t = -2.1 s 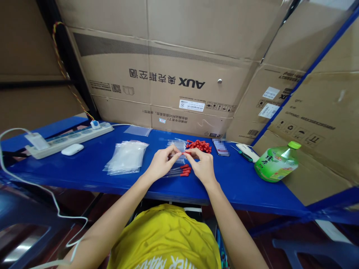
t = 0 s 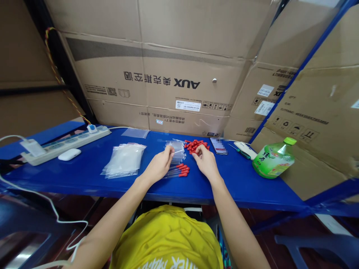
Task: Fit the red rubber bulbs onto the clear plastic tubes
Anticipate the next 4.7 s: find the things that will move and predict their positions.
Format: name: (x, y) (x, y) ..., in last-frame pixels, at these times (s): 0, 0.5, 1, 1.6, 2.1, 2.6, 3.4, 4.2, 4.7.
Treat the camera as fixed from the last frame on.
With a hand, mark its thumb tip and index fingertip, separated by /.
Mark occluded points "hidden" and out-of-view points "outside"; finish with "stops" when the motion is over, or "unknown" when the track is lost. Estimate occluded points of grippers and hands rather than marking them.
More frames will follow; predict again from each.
red rubber bulb: (194, 152) (198, 152) (189, 149) (187, 150) (187, 150) (187, 151) (187, 154) stops
right hand: (193, 154)/(194, 153) (199, 154)/(197, 149) (188, 152)/(191, 150) (185, 154)/(187, 152) (185, 155)/(188, 152) (185, 154)/(187, 152) stops

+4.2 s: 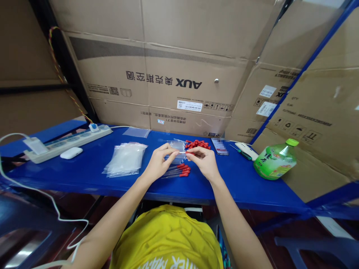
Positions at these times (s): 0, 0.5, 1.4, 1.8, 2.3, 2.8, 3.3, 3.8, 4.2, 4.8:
clear plastic tube: (178, 152) (178, 153) (178, 156) (178, 153) (174, 151) (168, 153) (169, 155) (168, 153) (167, 152) (169, 156)
red rubber bulb: (188, 152) (187, 154) (186, 156) (188, 153) (185, 153) (177, 155) stops
left hand: (178, 153)/(181, 154) (179, 153)/(182, 154) (179, 156)/(183, 155) (180, 153)/(182, 150) (162, 137)/(168, 148) (152, 138)/(155, 151) (154, 138)/(157, 152) (151, 139)/(155, 152) (151, 138)/(157, 151) (154, 139)/(158, 152)
right hand: (186, 155)/(187, 153) (185, 156)/(186, 154) (185, 157)/(186, 154) (186, 155)/(187, 152) (181, 156)/(181, 153) (176, 160)/(177, 158) (176, 160)/(178, 161) (175, 160)/(175, 156) (176, 159)/(177, 154) (176, 159)/(178, 159)

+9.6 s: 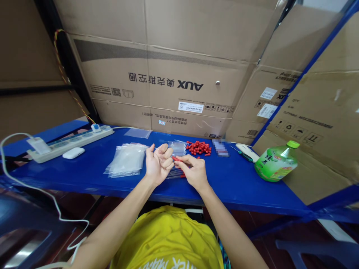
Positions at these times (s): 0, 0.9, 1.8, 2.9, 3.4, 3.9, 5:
red rubber bulb: (177, 158) (186, 153) hidden hidden hidden hidden hidden
red rubber bulb: hidden hidden hidden hidden hidden (199, 154) (184, 155)
bunch of red-bulb droppers: (177, 174) (177, 174) (178, 170) stops
left hand: (157, 144)/(159, 154) (171, 145)/(171, 147) (173, 163)/(172, 164) (175, 155)/(176, 158) (176, 158)/(176, 161) (177, 156)/(175, 162) (178, 156)/(177, 161)
right hand: (176, 162)/(175, 161) (186, 155)/(184, 154) (177, 177)/(179, 165) (176, 176)/(176, 162) (178, 173)/(175, 168) (203, 160)/(195, 155) (184, 158)/(182, 156)

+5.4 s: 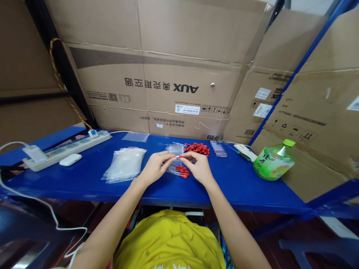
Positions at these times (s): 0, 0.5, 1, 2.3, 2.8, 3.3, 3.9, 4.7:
left hand: (176, 159)/(177, 162) (179, 164)/(181, 165) (175, 155)/(178, 157) (175, 161)/(180, 161) (175, 162)/(179, 163) (176, 159)/(179, 156) (156, 140)/(164, 154) (156, 143)/(160, 156)

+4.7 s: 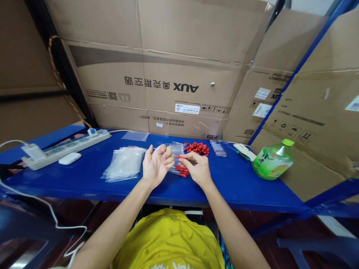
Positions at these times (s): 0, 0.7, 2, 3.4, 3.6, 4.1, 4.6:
right hand: (180, 159)/(180, 159) (180, 160)/(180, 159) (180, 161)/(179, 159) (179, 163)/(176, 165) (179, 163)/(176, 166) (178, 163)/(175, 164) (177, 164)/(176, 156)

